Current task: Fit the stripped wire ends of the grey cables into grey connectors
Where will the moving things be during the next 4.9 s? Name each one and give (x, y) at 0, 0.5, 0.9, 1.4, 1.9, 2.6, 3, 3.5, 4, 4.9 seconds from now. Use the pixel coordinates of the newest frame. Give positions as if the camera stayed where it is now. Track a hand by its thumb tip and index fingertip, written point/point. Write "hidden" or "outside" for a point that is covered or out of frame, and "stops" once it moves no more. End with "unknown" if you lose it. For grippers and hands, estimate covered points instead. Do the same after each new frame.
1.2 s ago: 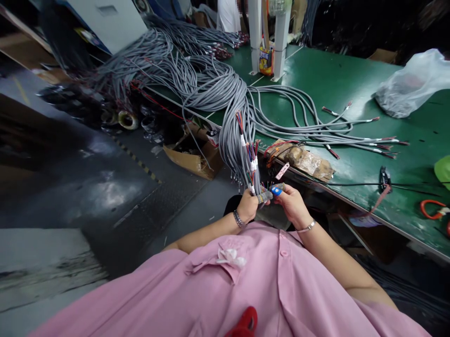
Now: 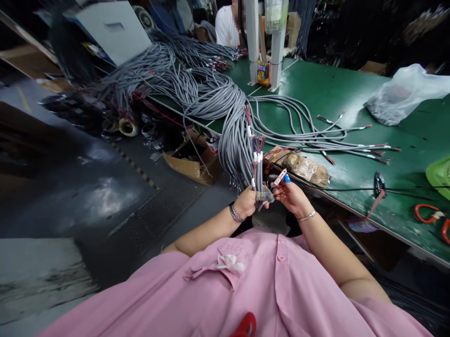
right hand: (285, 176)/(276, 183) (288, 170)/(275, 177) (290, 170)/(278, 178) (288, 174)/(280, 177) (285, 171)/(280, 177) (289, 172)/(280, 177) (287, 174)/(280, 177) (286, 172)/(278, 178) (294, 171)/(281, 177) (287, 171)/(280, 176)

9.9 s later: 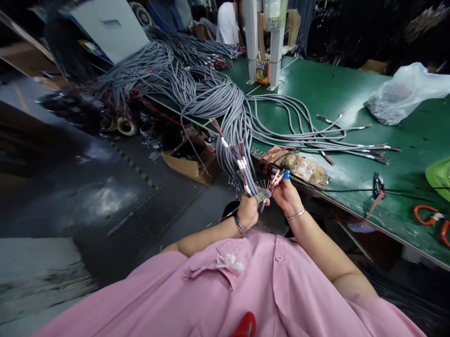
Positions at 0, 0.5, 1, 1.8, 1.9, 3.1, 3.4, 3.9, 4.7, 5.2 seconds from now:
bunch of grey cables with stripped ends: (247, 178) (243, 180) (244, 179) (242, 184) (243, 183) (265, 186) (252, 183) (198, 172) (262, 185) (264, 186)
left hand: (267, 191)/(267, 195) (264, 196)/(264, 197) (267, 192)/(266, 195) (262, 197)/(262, 198) (263, 196)/(264, 196) (274, 217)/(274, 203) (257, 195)/(262, 196) (215, 181)/(222, 181) (272, 209)/(271, 203) (271, 210)/(266, 210)
right hand: (284, 171)/(278, 175) (291, 173)/(277, 177) (284, 173)/(278, 176) (293, 181)/(284, 185) (294, 183)/(286, 186) (268, 199)/(270, 198) (271, 202)/(271, 195) (275, 212)/(276, 209) (271, 203)/(273, 202) (268, 201)/(270, 200)

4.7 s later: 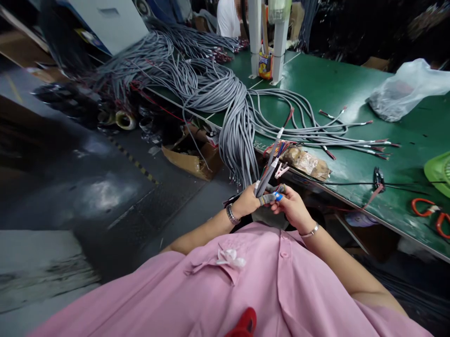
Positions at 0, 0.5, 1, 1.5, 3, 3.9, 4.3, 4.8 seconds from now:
bunch of grey cables with stripped ends: (266, 177) (268, 178) (259, 175) (249, 173) (264, 168) (263, 169) (260, 167) (259, 168)
left hand: (276, 200)/(274, 195) (274, 201)/(269, 201) (273, 194)/(268, 196) (268, 188)/(265, 192) (273, 186)/(271, 187) (275, 191)/(271, 191) (275, 185)/(272, 187) (273, 187)/(271, 190)
right hand: (275, 194)/(276, 194) (272, 193)/(273, 192) (274, 188)/(276, 189) (275, 188)/(278, 192) (292, 167)/(280, 173) (292, 167)/(280, 171) (288, 166)/(280, 171) (294, 165)/(281, 171)

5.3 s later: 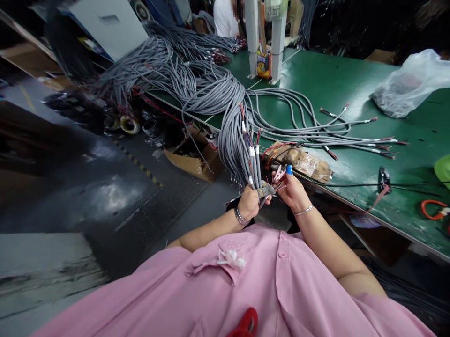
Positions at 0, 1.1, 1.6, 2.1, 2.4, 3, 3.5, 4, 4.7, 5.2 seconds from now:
bunch of grey cables with stripped ends: (255, 170) (254, 170) (256, 171) (257, 181) (267, 182) (262, 180) (248, 177) (245, 176) (255, 171) (258, 171)
left hand: (272, 188)/(268, 192) (272, 187)/(268, 190) (273, 189)/(270, 192) (273, 200)/(268, 200) (276, 205)/(271, 205) (275, 202)/(269, 201) (268, 192)/(263, 193) (265, 189)/(263, 191) (273, 188)/(269, 189) (275, 187)/(270, 188)
right hand: (287, 167)/(280, 173) (287, 168)/(280, 175) (287, 167)/(280, 172) (273, 193)/(272, 193) (271, 198)/(270, 196) (269, 195)/(271, 197) (271, 189)/(272, 191) (272, 189)/(272, 190) (288, 170)/(279, 177) (292, 165)/(279, 173)

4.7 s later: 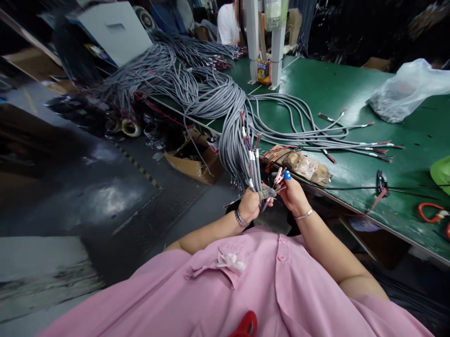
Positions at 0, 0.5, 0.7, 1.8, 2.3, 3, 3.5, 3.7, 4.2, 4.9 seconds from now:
right hand: (287, 172)/(278, 180) (291, 168)/(278, 175) (291, 169)/(278, 175) (291, 170)/(280, 175) (286, 171)/(279, 176) (286, 168)/(280, 174) (290, 170)/(279, 176) (288, 172)/(279, 177) (273, 193)/(274, 193) (275, 193)/(274, 193)

